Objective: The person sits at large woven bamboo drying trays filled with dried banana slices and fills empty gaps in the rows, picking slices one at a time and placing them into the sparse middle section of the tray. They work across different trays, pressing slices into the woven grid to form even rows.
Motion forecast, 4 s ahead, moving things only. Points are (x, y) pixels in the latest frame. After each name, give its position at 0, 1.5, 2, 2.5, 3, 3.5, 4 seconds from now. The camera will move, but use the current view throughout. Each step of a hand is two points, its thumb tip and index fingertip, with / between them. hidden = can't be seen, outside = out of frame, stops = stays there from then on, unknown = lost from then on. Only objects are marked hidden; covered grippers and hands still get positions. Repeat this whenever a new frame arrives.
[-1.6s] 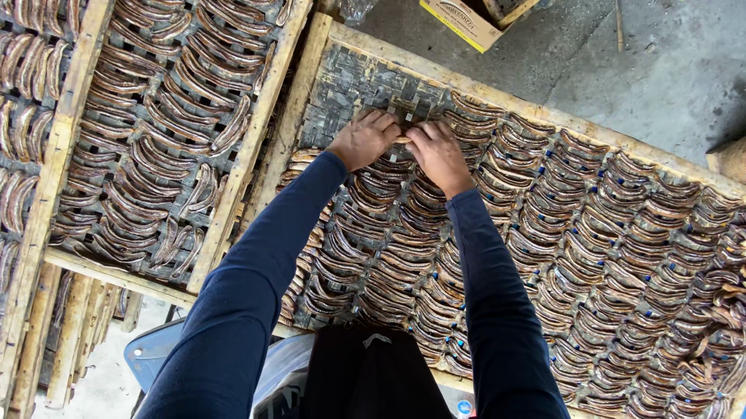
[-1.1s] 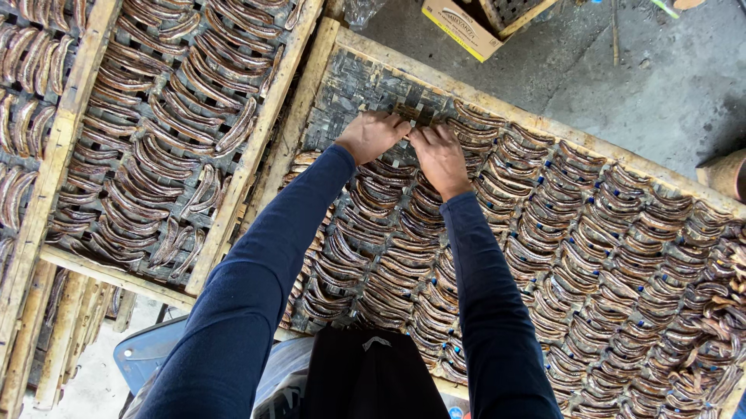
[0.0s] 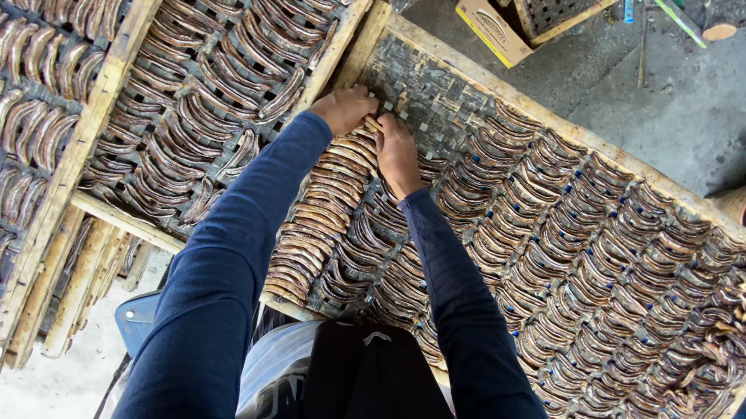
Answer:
bunch of dried banana slices: (418, 175) (418, 175) (422, 175) (420, 171) (426, 167) (420, 164) (430, 149)
left hand: (366, 125)/(376, 113) (358, 114)/(366, 110) (412, 185)/(426, 161) (417, 172)/(416, 159) (418, 169)/(418, 159) (414, 179)/(421, 156) (425, 144)/(430, 137)
right hand: (379, 132)/(382, 120) (408, 131)/(407, 130) (420, 198)/(434, 168) (421, 185)/(433, 168) (433, 170)/(437, 164) (429, 171)/(434, 157) (434, 158)/(439, 148)

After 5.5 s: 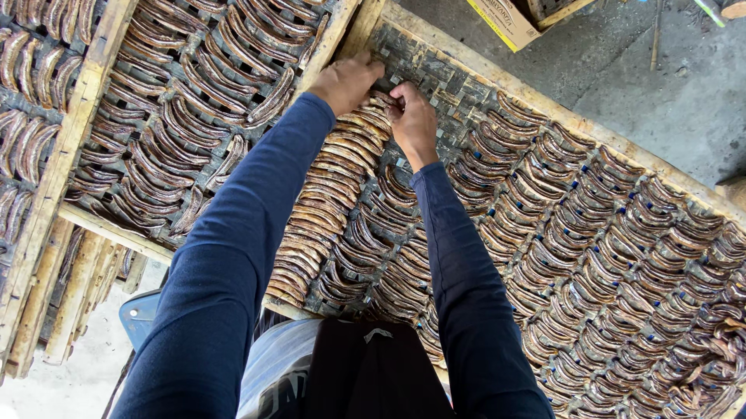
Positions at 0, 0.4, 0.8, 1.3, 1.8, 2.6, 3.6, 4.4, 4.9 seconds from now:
bunch of dried banana slices: (392, 200) (392, 200) (392, 200) (395, 196) (399, 195) (408, 177) (385, 73) (388, 64) (387, 72)
left hand: (360, 90)/(376, 73) (350, 89)/(362, 77) (350, 96)/(362, 85) (388, 201)/(400, 177) (392, 194)/(392, 181) (396, 178)/(406, 167) (358, 74)/(375, 58) (355, 76)/(365, 49) (361, 57)/(371, 35)
right hand: (388, 107)/(395, 96) (393, 96)/(396, 93) (410, 103)/(412, 97) (399, 223)/(407, 186) (397, 211)/(403, 190) (410, 176)/(417, 172) (390, 79)/(395, 63) (399, 67)/(402, 56) (412, 78)/(415, 74)

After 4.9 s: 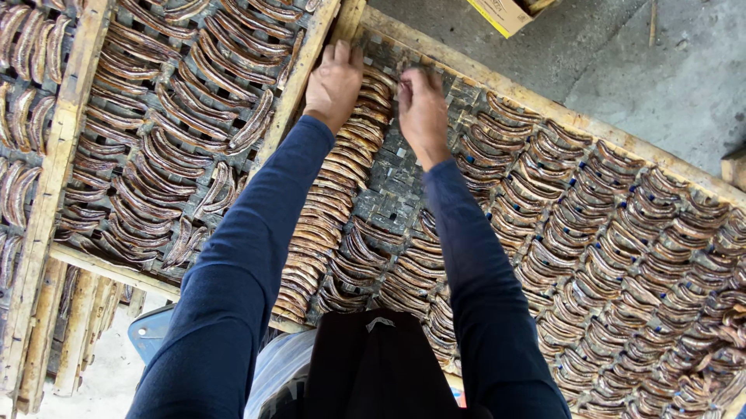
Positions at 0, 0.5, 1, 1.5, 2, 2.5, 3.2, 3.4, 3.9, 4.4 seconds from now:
bunch of dried banana slices: (505, 121) (505, 121) (505, 121) (494, 137) (498, 126) (506, 126) (511, 113) (515, 110) (421, 64) (387, 56)
left hand: (348, 65)/(357, 42) (357, 259)/(370, 236) (440, 176)/(451, 162) (471, 154)/(478, 139) (477, 134)/(486, 127) (487, 131)/(489, 124) (490, 110)/(499, 102) (497, 106)/(512, 96) (402, 56)/(409, 46) (366, 46)/(372, 35)
right hand: (402, 83)/(405, 79) (372, 286)/(380, 253) (478, 168)/(509, 127) (479, 163)/(495, 130) (486, 149)/(495, 134) (496, 151)/(509, 134) (511, 127)/(519, 111) (517, 118)/(520, 104) (426, 75)/(436, 58) (389, 64)/(400, 48)

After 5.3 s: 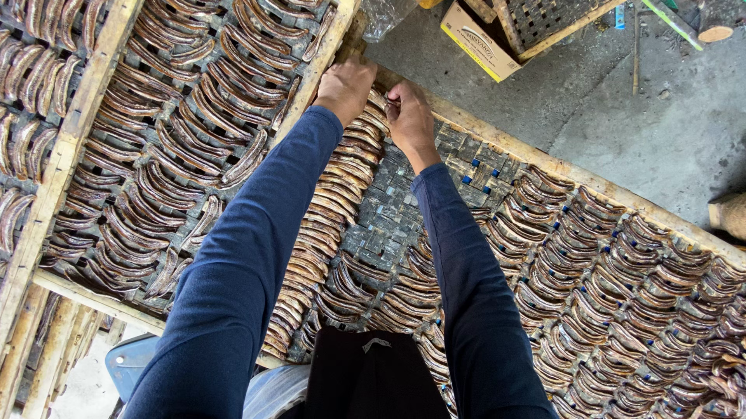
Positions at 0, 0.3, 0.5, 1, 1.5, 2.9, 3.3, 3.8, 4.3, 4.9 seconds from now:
bunch of dried banana slices: (332, 324) (332, 324) (332, 324) (332, 324) (332, 324) (332, 324) (332, 324) (336, 315) (332, 300) (342, 290)
left hand: (355, 93)/(368, 70) (348, 91)/(372, 54) (351, 89)/(376, 52) (364, 84)/(371, 66) (355, 77)/(368, 57) (359, 140)/(358, 113) (342, 296)/(349, 281) (321, 333)/(329, 316) (326, 307)/(330, 294) (325, 301)/(334, 292)
right hand: (388, 103)/(392, 94) (397, 98)/(402, 88) (395, 96)/(398, 88) (402, 90)/(398, 83) (401, 90)/(407, 87) (441, 203)/(448, 197) (380, 376)/(388, 369) (339, 338)/(342, 315) (341, 316)/(332, 307) (351, 310)/(346, 298)

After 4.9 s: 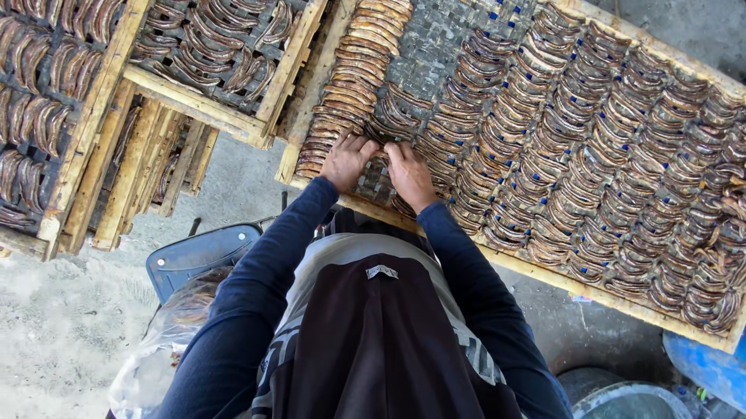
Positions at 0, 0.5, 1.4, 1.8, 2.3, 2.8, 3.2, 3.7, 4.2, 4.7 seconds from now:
bunch of dried banana slices: (380, 152) (375, 176) (369, 185) (369, 186) (365, 186) (366, 186) (357, 184) (356, 185) (365, 188) (364, 188)
left hand: (366, 158)/(375, 147) (366, 182)/(371, 171) (364, 184)/(371, 168) (361, 174)/(372, 164) (347, 185)/(349, 176) (351, 191)/(353, 179) (350, 180)/(348, 171) (347, 177)/(348, 174) (353, 178)/(351, 167) (355, 170)/(352, 162)
right hand: (391, 164)/(388, 147) (377, 185)/(382, 165) (380, 190)/(383, 179) (378, 193)/(382, 182) (378, 188)/(382, 178) (380, 183)/(382, 179) (367, 190)/(364, 178) (367, 192)/(363, 183) (385, 187)/(381, 182) (389, 162)/(396, 148)

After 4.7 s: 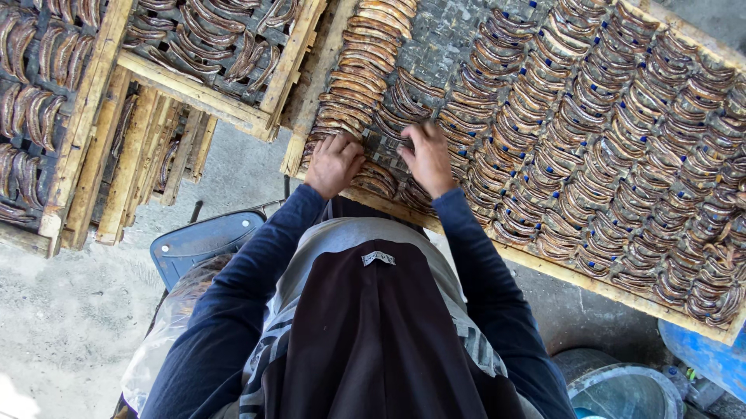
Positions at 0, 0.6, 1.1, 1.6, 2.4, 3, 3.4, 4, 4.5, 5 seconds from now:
bunch of dried banana slices: (403, 111) (397, 119) (398, 109) (399, 111) (408, 109) (418, 100) (415, 97) (409, 138) (387, 163) (391, 156)
left hand: (362, 160)/(359, 151) (388, 129)/(393, 117) (301, 379)/(406, 298) (325, 157)/(316, 115) (393, 128)/(397, 119) (404, 108)/(413, 98) (406, 116)/(410, 95) (399, 150)/(406, 141) (381, 156)/(386, 153) (389, 151)/(394, 146)
right hand: (398, 150)/(405, 136) (407, 128)/(412, 120) (409, 135)/(411, 122) (406, 139)/(410, 124) (415, 132)/(420, 123) (428, 119)/(423, 104) (425, 111)/(422, 95) (405, 147)/(413, 131) (386, 171)/(396, 156) (395, 161)/(403, 150)

